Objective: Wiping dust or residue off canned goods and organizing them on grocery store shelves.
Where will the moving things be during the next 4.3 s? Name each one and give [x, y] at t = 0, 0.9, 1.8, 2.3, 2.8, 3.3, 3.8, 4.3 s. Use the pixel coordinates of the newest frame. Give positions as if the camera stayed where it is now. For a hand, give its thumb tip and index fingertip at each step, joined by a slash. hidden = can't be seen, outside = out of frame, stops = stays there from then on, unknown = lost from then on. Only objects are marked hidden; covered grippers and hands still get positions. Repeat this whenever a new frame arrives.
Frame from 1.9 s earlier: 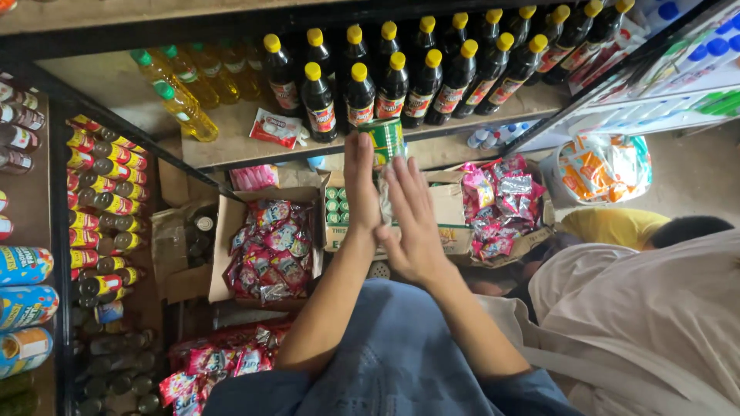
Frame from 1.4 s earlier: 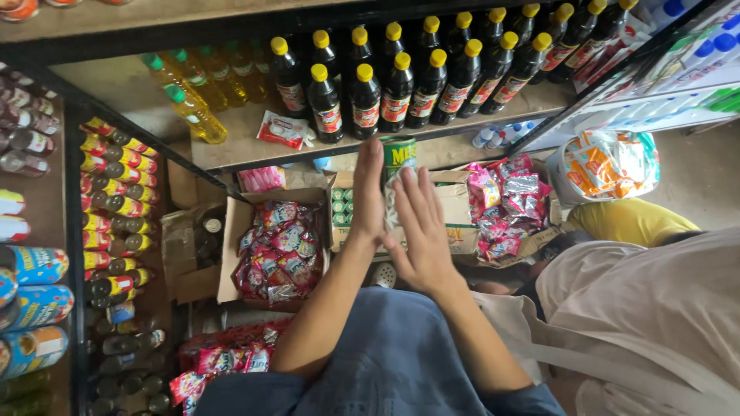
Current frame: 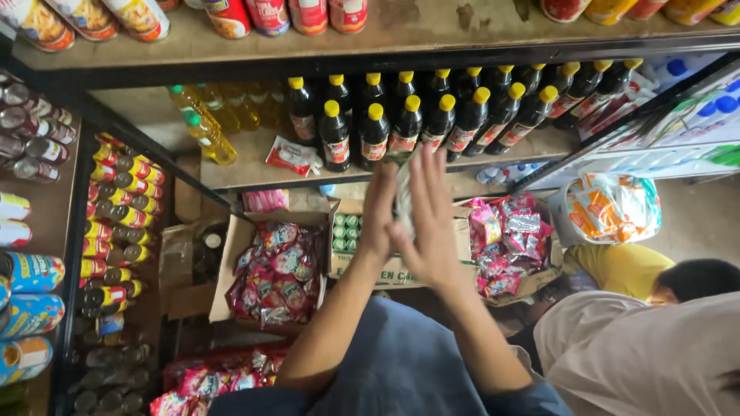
green sardine can: [400, 179] [428, 179] [432, 179] [430, 182] [423, 166] [419, 170] stops
white wiping tissue: [404, 196] [437, 187] [443, 180] [438, 203] [421, 208] [419, 222] [413, 226] [412, 215]
left hand: [392, 169]/[411, 175] [441, 168]/[439, 144] [433, 169]/[437, 155] [442, 174]/[434, 155] [420, 158]/[416, 139] [420, 158]/[416, 140] [404, 162]/[412, 141] [405, 162]/[421, 155]
right hand: [385, 228]/[409, 160] [429, 225]/[449, 152] [432, 209]/[464, 142] [424, 232]/[452, 161] [403, 238]/[429, 169] [400, 251]/[425, 185] [399, 258]/[421, 192] [399, 244]/[421, 181]

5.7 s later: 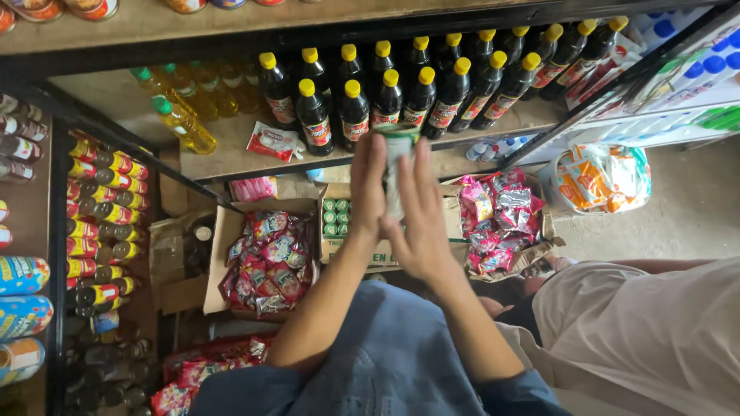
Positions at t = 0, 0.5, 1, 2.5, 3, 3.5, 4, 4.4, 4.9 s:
green sardine can: [397, 153] [404, 156] [404, 159] [393, 158] [403, 153] [424, 169] [403, 157] [410, 158] [402, 165]
white wiping tissue: [395, 176] [402, 188] [406, 179] [405, 149] [421, 149] [446, 140] [411, 146] [450, 153] [416, 156]
left hand: [387, 139]/[396, 130] [392, 131]/[382, 126] [404, 147]/[412, 139] [403, 144]/[396, 137] [408, 138]/[418, 127] [442, 164]/[432, 136] [420, 171]/[411, 131] [424, 176]/[421, 132] [420, 179]/[414, 140]
right hand: [383, 218]/[401, 156] [393, 213]/[412, 151] [402, 209]/[414, 140] [391, 173]/[418, 108] [407, 161]/[432, 108] [448, 132]/[426, 120] [404, 169]/[411, 107] [453, 159]/[462, 126] [434, 157]/[415, 148]

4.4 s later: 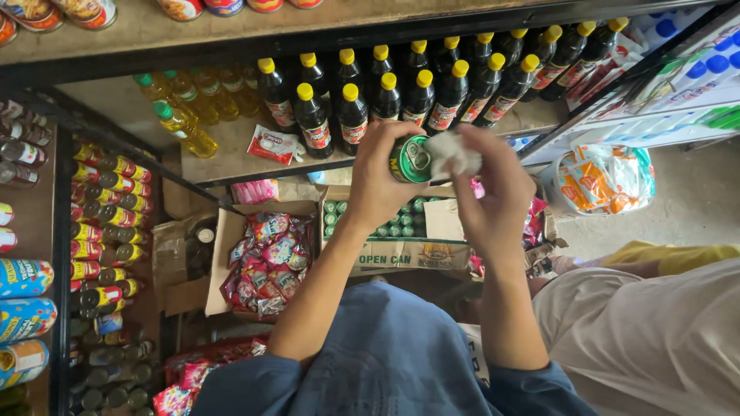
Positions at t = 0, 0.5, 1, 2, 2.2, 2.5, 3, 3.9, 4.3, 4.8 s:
green sardine can: [410, 159] [403, 167] [388, 161] [403, 159] [409, 163] [401, 168] [404, 171] [394, 176] [397, 166] [403, 165]
white wiping tissue: [451, 156] [416, 159] [402, 157] [400, 183] [402, 180] [417, 164] [431, 160] [408, 187] [410, 172] [421, 177]
left hand: [425, 177]/[422, 133] [421, 181]/[414, 141] [403, 171]/[397, 135] [419, 163]/[409, 136] [428, 169]/[417, 144] [428, 174]/[412, 144] [427, 181]/[413, 146] [429, 186]/[409, 156] [430, 175]/[409, 155] [439, 183]/[421, 152]
right hand: [454, 162]/[463, 128] [434, 159]/[415, 151] [420, 162]/[398, 150] [423, 181]/[403, 176] [424, 179]/[408, 175] [437, 161]/[432, 157] [430, 164]/[432, 147] [404, 179]/[417, 151] [419, 163]/[421, 146] [421, 168]/[431, 150]

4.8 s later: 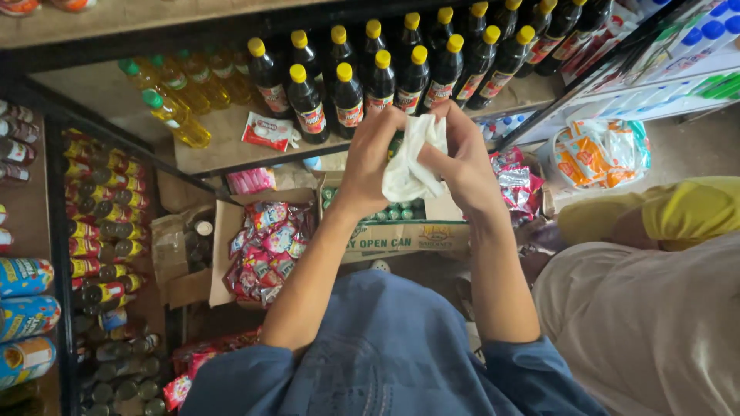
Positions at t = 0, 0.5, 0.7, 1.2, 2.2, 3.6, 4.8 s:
green sardine can: [397, 148] [397, 152] [396, 155] [398, 157] [401, 167] [395, 146] [378, 136]
white wiping tissue: [415, 159] [422, 164] [421, 166] [422, 168] [424, 159] [459, 138] [382, 155]
left hand: [434, 165]/[414, 134] [430, 161]/[411, 129] [427, 164]/[407, 132] [423, 169]/[409, 134] [420, 169]/[411, 144] [432, 171]/[413, 125] [352, 108]/[383, 119]
right hand: [415, 150]/[425, 132] [413, 161]/[423, 133] [412, 162]/[417, 133] [415, 165]/[418, 135] [409, 161]/[418, 138] [460, 123]/[457, 91] [391, 161]/[379, 160]

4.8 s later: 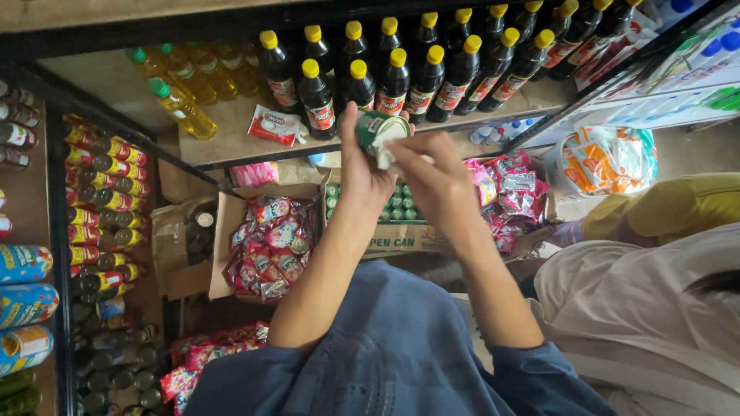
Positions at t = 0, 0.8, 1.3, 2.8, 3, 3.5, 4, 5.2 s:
green sardine can: [380, 133] [381, 136] [386, 138] [425, 180] [405, 176] [373, 142] [388, 109] outside
white wiping tissue: [390, 148] [380, 148] [396, 142] [431, 181] [407, 177] [362, 151] [379, 80] outside
left hand: [356, 104]/[386, 116] [356, 110]/[390, 125] [365, 106]/[395, 119] [421, 148]/[445, 170] [395, 139]/[419, 160] [356, 110]/[386, 128] [366, 80]/[391, 89] outside
right hand: [398, 154]/[386, 152] [391, 148]/[378, 159] [405, 136]/[396, 144] [441, 191]/[427, 189] [414, 184]/[403, 184] [372, 159]/[361, 165] [398, 81]/[384, 94] outside

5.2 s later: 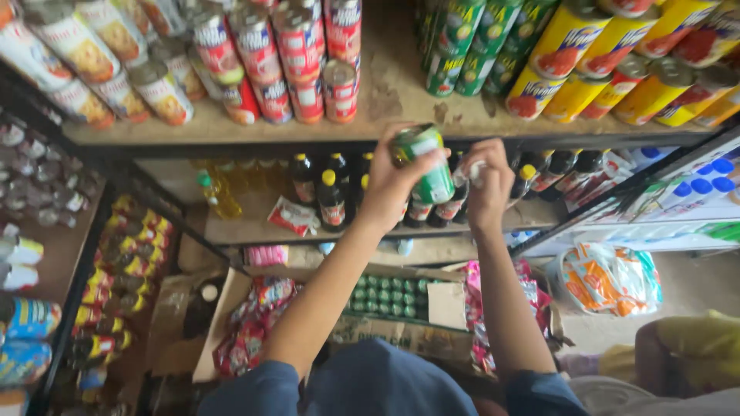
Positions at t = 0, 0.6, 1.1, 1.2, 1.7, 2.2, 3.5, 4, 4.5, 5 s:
green sardine can: [423, 164] outside outside outside outside hidden hidden hidden hidden hidden
white wiping tissue: [474, 171] hidden hidden hidden hidden hidden [362, 302] [343, 307] [354, 283] [373, 238]
green sardine can: hidden hidden hidden hidden hidden hidden hidden hidden [349, 293] [362, 246]
left hand: [443, 155]/[424, 128] outside outside outside outside [440, 39]/[440, 30] [339, 319]/[343, 311] [332, 338]/[334, 338] [342, 308]/[335, 286] [369, 253]/[366, 241]
right hand: [482, 163]/[461, 172] [423, 72]/[431, 75] [418, 74]/[425, 73] [418, 71]/[424, 71] [422, 71]/[428, 70] [453, 67]/[449, 75] [365, 299]/[359, 294] [352, 318]/[335, 307] [347, 304]/[350, 283] [369, 255]/[363, 233]

